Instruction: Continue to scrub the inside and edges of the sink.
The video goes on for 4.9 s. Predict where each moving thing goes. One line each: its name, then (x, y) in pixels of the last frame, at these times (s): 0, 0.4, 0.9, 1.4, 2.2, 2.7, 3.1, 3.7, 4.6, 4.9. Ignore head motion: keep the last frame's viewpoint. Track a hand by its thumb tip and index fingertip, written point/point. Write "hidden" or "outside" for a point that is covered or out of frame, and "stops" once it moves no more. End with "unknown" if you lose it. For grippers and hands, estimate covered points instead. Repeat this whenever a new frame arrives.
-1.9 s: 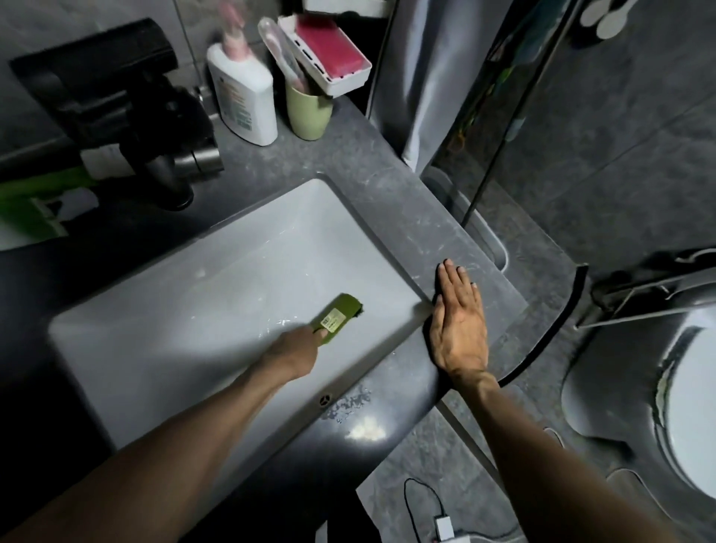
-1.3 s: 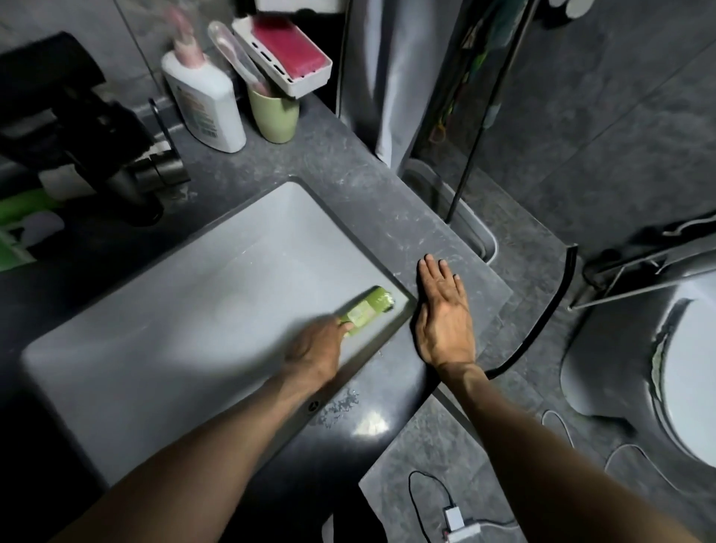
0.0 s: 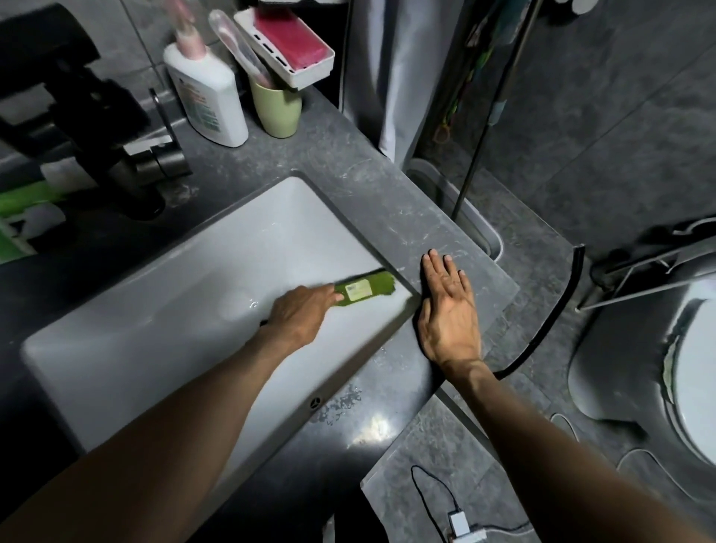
green scrub brush: (333, 298) (292, 321) (277, 316) (305, 275) (302, 298) (298, 306) (271, 305) (294, 308) (314, 310) (318, 287)
left hand: (333, 293)/(331, 296) (277, 330)/(279, 325) (271, 315)/(269, 326) (303, 258)/(312, 285) (298, 299)/(302, 304) (293, 296)/(302, 311) (265, 295)/(275, 309) (289, 300)/(293, 314) (308, 308)/(308, 316) (322, 282)/(318, 280)
right hand: (430, 297)/(431, 256) (426, 296)/(428, 255) (370, 316)/(359, 314) (368, 316)/(359, 316) (369, 323)/(360, 324) (364, 321)/(361, 324) stops

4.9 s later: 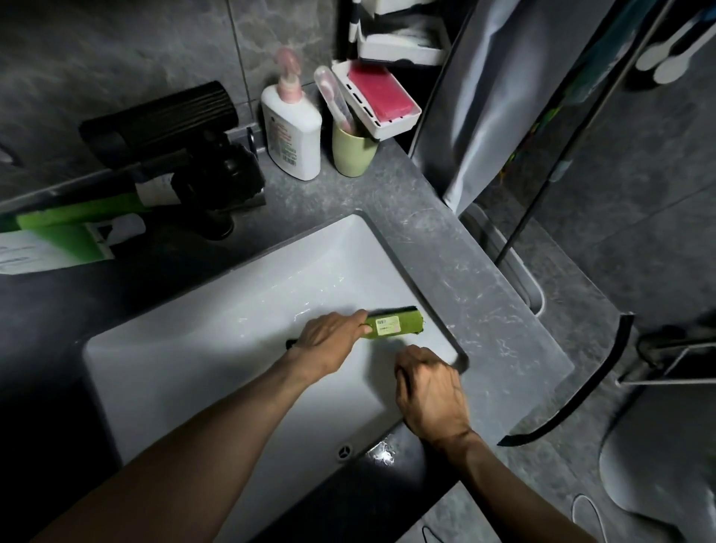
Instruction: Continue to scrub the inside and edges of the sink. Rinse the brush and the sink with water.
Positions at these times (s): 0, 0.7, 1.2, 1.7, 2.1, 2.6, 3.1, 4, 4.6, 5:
green scrub brush: (361, 328) (322, 278) (364, 302) (325, 278) (293, 350) (277, 400) (227, 424) (224, 444) (251, 399) (276, 366)
left hand: (367, 324)/(362, 320) (319, 277)/(317, 281) (373, 300)/(362, 298) (320, 276)/(314, 291) (290, 373)/(286, 362) (272, 410)/(265, 407) (219, 413)/(221, 424) (231, 447)/(230, 440) (253, 396)/(259, 392) (276, 356)/(282, 358)
right hand: (406, 372)/(402, 377) (405, 374)/(402, 380) (405, 376)/(402, 382) (406, 374)/(404, 381) (404, 373)/(404, 383) (385, 367)/(374, 365) (299, 354)/(272, 329) (327, 366)/(316, 372) (292, 265)/(237, 229) (315, 240)/(262, 224)

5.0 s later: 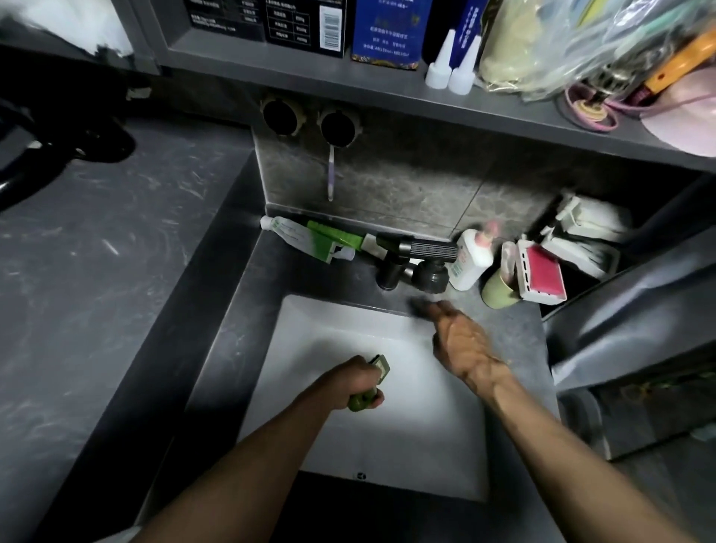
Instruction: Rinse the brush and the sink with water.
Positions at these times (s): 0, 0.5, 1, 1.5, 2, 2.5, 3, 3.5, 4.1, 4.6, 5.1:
green scrub brush: (369, 382) (370, 368) (384, 398) (409, 401) (410, 427) (381, 410) (408, 409) (415, 414) (370, 368) (399, 391) (408, 397)
round white drain stopper: (370, 364) (370, 364) (370, 364) (370, 364) (370, 364) (370, 364) (370, 364) (372, 367) (315, 343) (330, 344) (360, 351)
left hand: (373, 376)/(376, 381) (374, 364)/(378, 366) (397, 382)/(393, 388) (411, 369)/(394, 369) (373, 375)/(375, 385) (303, 380)/(304, 381) (350, 386)/(345, 361) (373, 380)/(377, 354) (328, 351)/(314, 325) (346, 361)/(340, 339) (365, 366)/(366, 342)
right hand: (443, 329)/(419, 301) (438, 303)/(441, 292) (397, 372)/(381, 375) (409, 390)/(393, 394) (409, 421)/(405, 420) (387, 418)/(379, 410) (409, 418)/(406, 408) (418, 424)/(411, 412) (374, 381)/(367, 357) (411, 407)/(402, 388) (416, 411)/(403, 387)

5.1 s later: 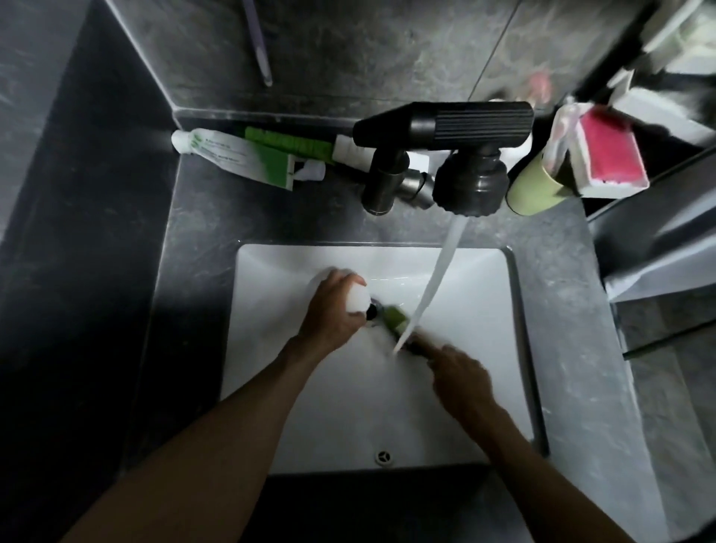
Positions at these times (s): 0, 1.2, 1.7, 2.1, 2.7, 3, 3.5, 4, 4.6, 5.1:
green scrub brush: (425, 346) (431, 377) (441, 379) (428, 336) (404, 346) (387, 336) (369, 355) (465, 336) (425, 405) (387, 496)
round white drain stopper: (356, 298) (369, 309) stops
dark metal faucet handle: (423, 190) (423, 190) (423, 190) (423, 190) (423, 190) (437, 197) (427, 194) stops
left hand: (365, 318)/(362, 288) (397, 371)/(391, 353) (388, 311)/(430, 314) (383, 316)/(392, 325) (405, 332)/(414, 344) (406, 328)/(409, 330) (387, 351)/(373, 350) (349, 330)/(355, 339) (288, 403)/(308, 331) (287, 430)/(309, 364)
right hand: (438, 362)/(417, 335) (449, 390)/(423, 360) (446, 379)/(423, 353) (435, 341)/(422, 330) (406, 341)/(408, 352) (455, 232)/(452, 223) (398, 319)/(399, 357) (483, 362)/(467, 348) (433, 455)/(420, 423) (406, 507)/(390, 489)

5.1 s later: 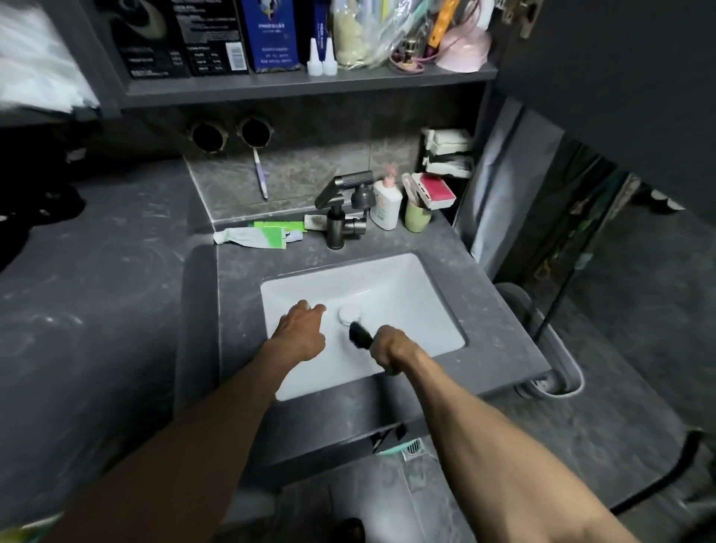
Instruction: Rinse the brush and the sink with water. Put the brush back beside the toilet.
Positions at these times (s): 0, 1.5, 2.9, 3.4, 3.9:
green scrub brush: (375, 345) outside outside outside hidden
left hand: (318, 332)/(321, 304) outside outside outside outside
right hand: (384, 344)/(376, 343) outside outside outside outside

